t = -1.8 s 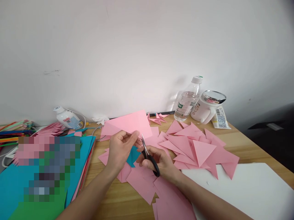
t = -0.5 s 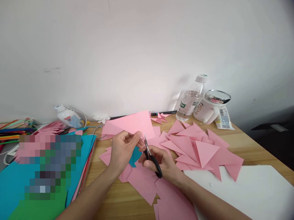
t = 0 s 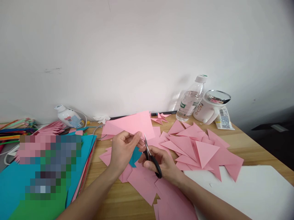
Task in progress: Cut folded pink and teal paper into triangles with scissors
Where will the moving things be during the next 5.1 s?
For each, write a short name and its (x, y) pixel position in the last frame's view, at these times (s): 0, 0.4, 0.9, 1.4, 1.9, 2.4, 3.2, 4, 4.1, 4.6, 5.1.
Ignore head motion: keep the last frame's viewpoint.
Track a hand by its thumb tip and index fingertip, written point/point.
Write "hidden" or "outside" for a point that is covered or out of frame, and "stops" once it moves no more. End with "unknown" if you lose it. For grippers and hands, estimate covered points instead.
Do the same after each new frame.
folded pink paper: (137, 124) (137, 124) (137, 124) (136, 124) (135, 123) (139, 126) (138, 126) (138, 126) (138, 126) (142, 130) (141, 130)
left hand: (142, 131)/(141, 141) (142, 132)/(140, 141) (142, 133)/(141, 141) (142, 133)/(141, 141) (142, 132)/(142, 140) (144, 134)/(144, 142) (144, 134)/(145, 143) (144, 134)/(143, 140) (142, 133)/(141, 136) (144, 137)/(145, 146) (144, 137)/(145, 146)
right hand: (144, 169)/(141, 155) (144, 169)/(140, 155) (144, 164)/(141, 155) (143, 162)/(141, 155) (143, 162)/(142, 157) (143, 164)/(146, 159) (143, 162)/(145, 159) (143, 160)/(144, 158) (144, 160)/(144, 156) (144, 164)/(153, 157) (144, 163)/(153, 158)

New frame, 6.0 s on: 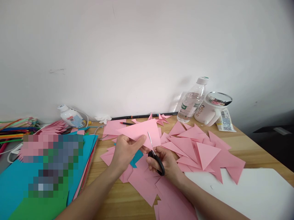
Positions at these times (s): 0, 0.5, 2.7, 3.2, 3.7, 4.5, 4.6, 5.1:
black-handled scissors: (154, 156) (155, 158) (159, 159) stops
folded pink paper: (142, 131) (145, 135) (144, 137) stops
left hand: (146, 137)/(147, 146) (145, 137)/(145, 143) (149, 140)/(147, 148) (148, 138)/(147, 147) (148, 138)/(148, 152) (148, 139)/(147, 153) stops
right hand: (145, 159)/(155, 158) (145, 165)/(148, 160) (147, 160)/(147, 156) unknown

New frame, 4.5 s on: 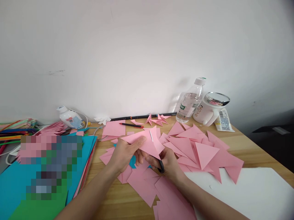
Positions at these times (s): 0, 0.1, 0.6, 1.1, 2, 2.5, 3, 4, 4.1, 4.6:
black-handled scissors: (159, 161) (159, 161) (160, 159) (163, 203) (160, 214) (161, 218) (159, 216) (169, 143) (167, 144) (149, 161)
folded pink paper: (145, 139) (145, 139) (145, 140) (129, 125) (155, 126) (176, 130) (172, 140) stops
large folded pink paper: hidden hidden hidden hidden hidden hidden (150, 143) (136, 130) (137, 128) (135, 123)
left hand: (146, 139)/(145, 154) (146, 140)/(145, 155) (147, 139)/(146, 155) (137, 127)/(134, 140) (153, 127)/(154, 128) (167, 126)/(173, 118) (153, 137)/(152, 133) (147, 140)/(146, 145) (145, 137)/(147, 145) (139, 132)/(136, 138)
right hand: (145, 161)/(154, 161) (145, 161)/(154, 161) (144, 160)/(154, 159) outside outside outside outside (160, 142)/(162, 138) (158, 143)/(160, 139) (143, 170)/(140, 155)

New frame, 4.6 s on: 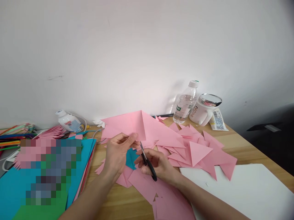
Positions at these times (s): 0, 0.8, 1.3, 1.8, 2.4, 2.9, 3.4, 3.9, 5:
large folded pink paper: (133, 125) (130, 128) (130, 129) (131, 129) (131, 128) (131, 129) (133, 129) (132, 130) (136, 132)
left hand: (137, 134)/(135, 139) (140, 139)/(138, 142) (141, 140)/(138, 141) (142, 140)/(139, 141) (142, 140)/(139, 142) (141, 140)/(139, 141) (139, 138)/(139, 142) (139, 138)/(138, 141) (141, 141)/(142, 143)

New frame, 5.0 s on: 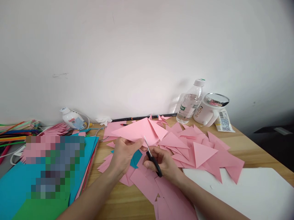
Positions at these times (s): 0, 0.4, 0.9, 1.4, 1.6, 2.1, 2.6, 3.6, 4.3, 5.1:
left hand: (144, 140)/(144, 141) (145, 141)/(145, 143) (145, 141)/(145, 145) (145, 142)/(145, 144) (144, 138)/(142, 141) (143, 140)/(141, 144) (144, 139)/(141, 143) (145, 140)/(143, 137) (145, 140)/(143, 138) (144, 138)/(143, 135)
right hand: (143, 168)/(144, 158) (145, 167)/(146, 160) (144, 165)/(142, 156) (144, 165)/(142, 158) (145, 164)/(143, 158) (145, 166)/(153, 160) (145, 166)/(151, 160) (145, 165)/(150, 161) (144, 163)/(156, 163) (145, 166)/(149, 163)

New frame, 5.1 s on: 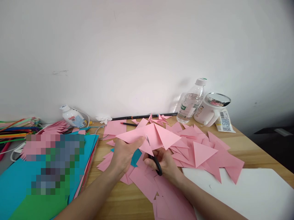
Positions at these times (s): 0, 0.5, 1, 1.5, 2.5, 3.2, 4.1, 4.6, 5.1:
black-handled scissors: (154, 158) (155, 159) (155, 158) (155, 159) (156, 158) (155, 159) (156, 160) (157, 159) (153, 169)
large folded pink paper: (141, 134) (141, 135) (140, 135) (141, 137) (141, 142) (141, 143) (142, 144) (142, 145) (148, 136)
left hand: (144, 137)/(143, 134) (144, 137)/(144, 135) (145, 137)/(144, 135) (143, 134)/(142, 134) (145, 137)/(144, 141) (146, 140)/(143, 146) (147, 141)/(144, 149) (148, 142)/(144, 150) (160, 140)/(155, 150)
right hand: (144, 164)/(148, 161) (144, 164)/(155, 160) (144, 163)/(155, 160) (143, 163)/(154, 159) (143, 164)/(154, 159) (144, 164)/(151, 155) (143, 166)/(156, 156) (143, 164)/(155, 156) (139, 170)/(144, 167)

